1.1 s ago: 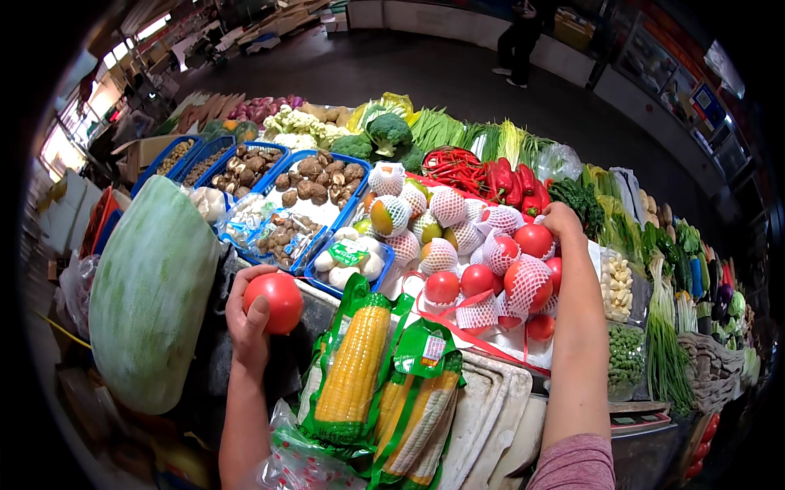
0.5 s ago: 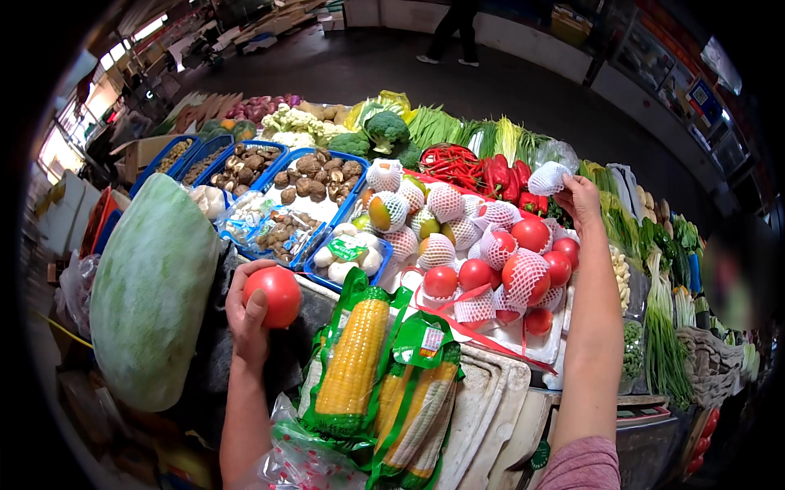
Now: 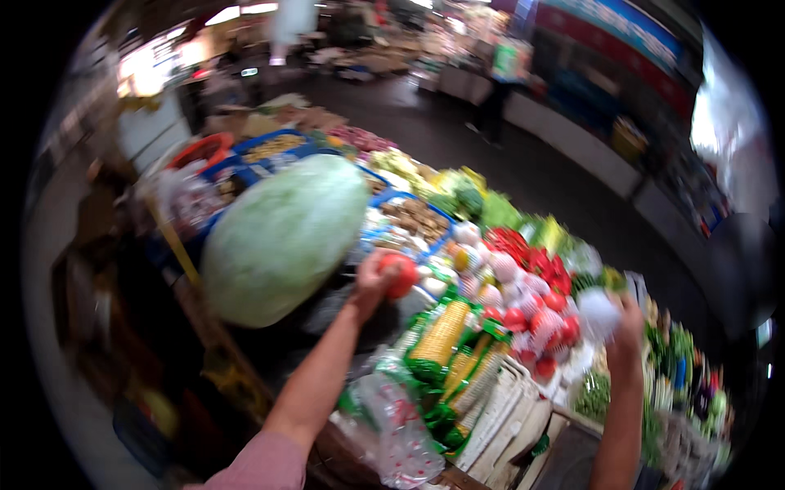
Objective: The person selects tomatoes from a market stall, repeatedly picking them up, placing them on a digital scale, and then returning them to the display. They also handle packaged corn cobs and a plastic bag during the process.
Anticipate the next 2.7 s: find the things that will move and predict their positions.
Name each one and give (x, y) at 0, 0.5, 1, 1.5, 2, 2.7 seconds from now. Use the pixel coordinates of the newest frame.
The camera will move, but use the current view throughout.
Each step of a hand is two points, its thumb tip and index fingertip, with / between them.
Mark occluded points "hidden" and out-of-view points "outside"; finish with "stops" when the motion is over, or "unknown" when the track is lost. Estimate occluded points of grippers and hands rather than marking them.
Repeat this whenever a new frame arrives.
red tomato: (397, 274) (395, 403) outside (360, 489) outside outside
white foam net sleeve: (597, 314) (553, 468) (410, 466) (407, 489) outside outside
left hand: (397, 262)/(399, 257) (372, 395)/(420, 357) outside/(388, 433) outside/(378, 446) outside/(389, 469) outside/(388, 483)
right hand: (608, 298)/(606, 301) (562, 472)/(577, 454) (413, 477)/(423, 467) outside outside outside

